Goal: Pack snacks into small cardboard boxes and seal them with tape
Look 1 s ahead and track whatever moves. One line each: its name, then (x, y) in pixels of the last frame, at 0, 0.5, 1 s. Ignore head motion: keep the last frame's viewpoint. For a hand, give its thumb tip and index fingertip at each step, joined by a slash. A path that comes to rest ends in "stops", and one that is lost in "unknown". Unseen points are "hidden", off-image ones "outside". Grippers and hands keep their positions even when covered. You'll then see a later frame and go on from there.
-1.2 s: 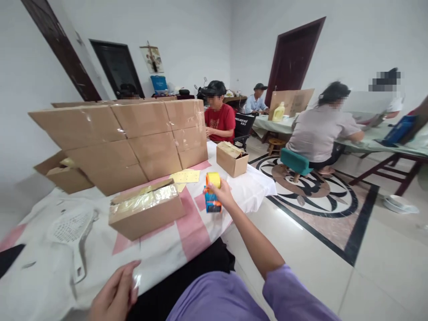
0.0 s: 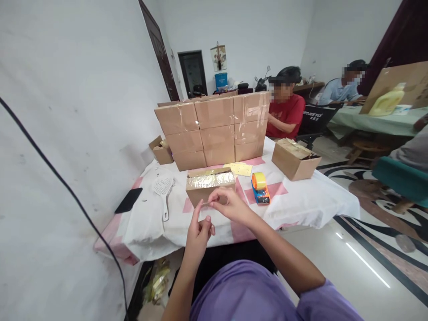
strip of clear tape: (207, 206) (211, 173) (220, 177)
left hand: (210, 214)/(200, 202) (213, 193)/(209, 180) (214, 193)/(212, 182)
right hand: (211, 201)/(210, 201) (214, 170)/(214, 166) (227, 171)/(227, 168)

